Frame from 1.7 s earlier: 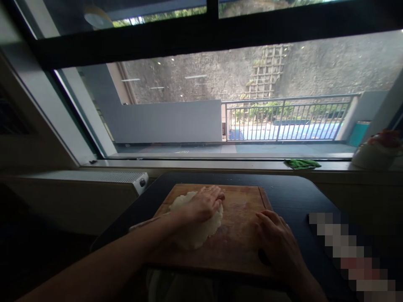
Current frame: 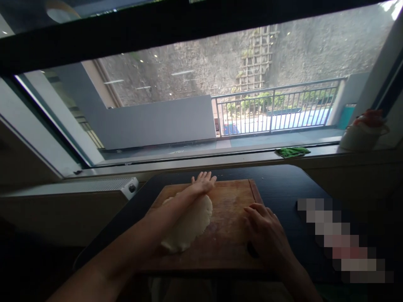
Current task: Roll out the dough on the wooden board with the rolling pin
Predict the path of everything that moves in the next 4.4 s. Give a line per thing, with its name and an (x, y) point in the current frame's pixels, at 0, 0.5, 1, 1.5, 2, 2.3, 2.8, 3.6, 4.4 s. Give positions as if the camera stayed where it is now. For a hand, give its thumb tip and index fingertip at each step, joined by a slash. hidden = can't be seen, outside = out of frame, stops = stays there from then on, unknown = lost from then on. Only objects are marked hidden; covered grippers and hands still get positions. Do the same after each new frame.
wooden rolling pin: hidden (168, 211) (159, 217) (163, 209) (166, 205) (163, 214) (165, 211) (158, 230) (218, 188)
left hand: (218, 177)/(214, 174) (182, 210)/(187, 198) (131, 236)/(138, 220) (125, 224)/(133, 219) (131, 213)/(137, 207) (128, 217)/(133, 214) (126, 217)/(132, 216) (127, 216)/(133, 217) (182, 188)/(180, 191)
right hand: (249, 218)/(244, 210) (226, 190)/(223, 186) (190, 191)/(191, 191) (191, 187)/(191, 187) (193, 185)/(196, 188) (202, 210)/(204, 196) (197, 196)/(200, 193) (182, 230)/(188, 211) (230, 195)/(234, 195)

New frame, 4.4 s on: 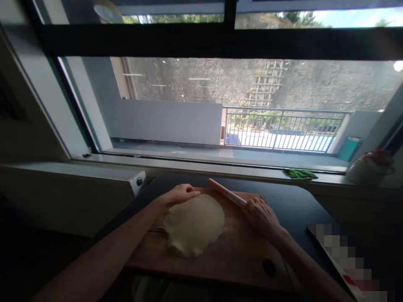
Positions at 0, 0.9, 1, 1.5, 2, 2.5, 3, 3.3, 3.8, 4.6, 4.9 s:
wooden rolling pin: (233, 196) (238, 196) (237, 195) (207, 197) (194, 203) (196, 200) (193, 205) (193, 210) (195, 200) (190, 211) (189, 209)
flat sheet of pale dough: (194, 224) (199, 207) (200, 206) (200, 217) (201, 229) stops
left hand: (199, 190)/(194, 192) (211, 228)/(211, 229) (213, 232)/(212, 230) (212, 238)/(213, 240) (198, 209)/(197, 200) (196, 206)/(197, 196) (196, 210)/(199, 199) (196, 214)/(200, 205) (194, 205)/(198, 196) (199, 213)/(200, 204) (201, 211)/(202, 203)
right hand: (245, 206)/(247, 206) (249, 208)/(251, 207) (249, 208)/(251, 207) (222, 207)/(227, 207) (216, 191)/(216, 190) (214, 189)/(213, 185) (213, 193)/(214, 190) (214, 207)/(216, 198) (210, 194)/(212, 188) (215, 209)/(214, 200) (216, 200)/(216, 195)

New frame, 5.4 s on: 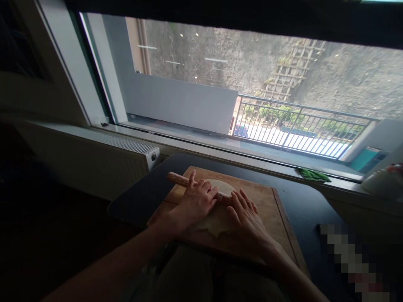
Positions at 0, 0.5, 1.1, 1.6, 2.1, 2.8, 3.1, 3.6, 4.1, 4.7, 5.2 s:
wooden rolling pin: (208, 191) (207, 179) (247, 180) (229, 178) (210, 187) (211, 192) (207, 188) (206, 188) (207, 192) (208, 193) (204, 190)
left hand: (217, 198)/(220, 189) (216, 180)/(215, 179) (224, 186)/(220, 183) (208, 175)/(209, 168) (214, 192)/(217, 183) (214, 196)/(220, 186) (215, 190)/(219, 183) (206, 192)/(213, 184) (202, 192)/(211, 187) (204, 193)/(211, 189) (198, 188)/(208, 183)
right hand: (231, 204)/(232, 191) (220, 178)/(221, 180) (254, 190)/(254, 186) (245, 192)/(246, 193) (232, 186)/(229, 185) (236, 194)/(235, 186) (228, 172)/(228, 168) (227, 186)/(228, 182) (230, 204)/(233, 191) (234, 203)/(234, 192) (229, 197)/(230, 186)

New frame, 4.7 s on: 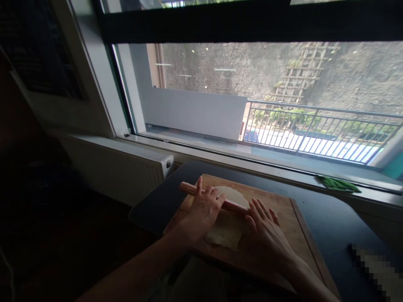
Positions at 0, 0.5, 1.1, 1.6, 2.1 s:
wooden rolling pin: (222, 202) (217, 198) (261, 191) stops
flat sheet of pale dough: (227, 218) (227, 218) (223, 216) (235, 213) (230, 212)
left hand: (218, 202)/(225, 198) (212, 197)/(221, 192) (234, 199)/(230, 188) (240, 190)/(234, 185) (250, 204)/(252, 198)
right hand: (249, 214)/(248, 201) (244, 207)/(244, 195) (277, 207)/(277, 206) unknown

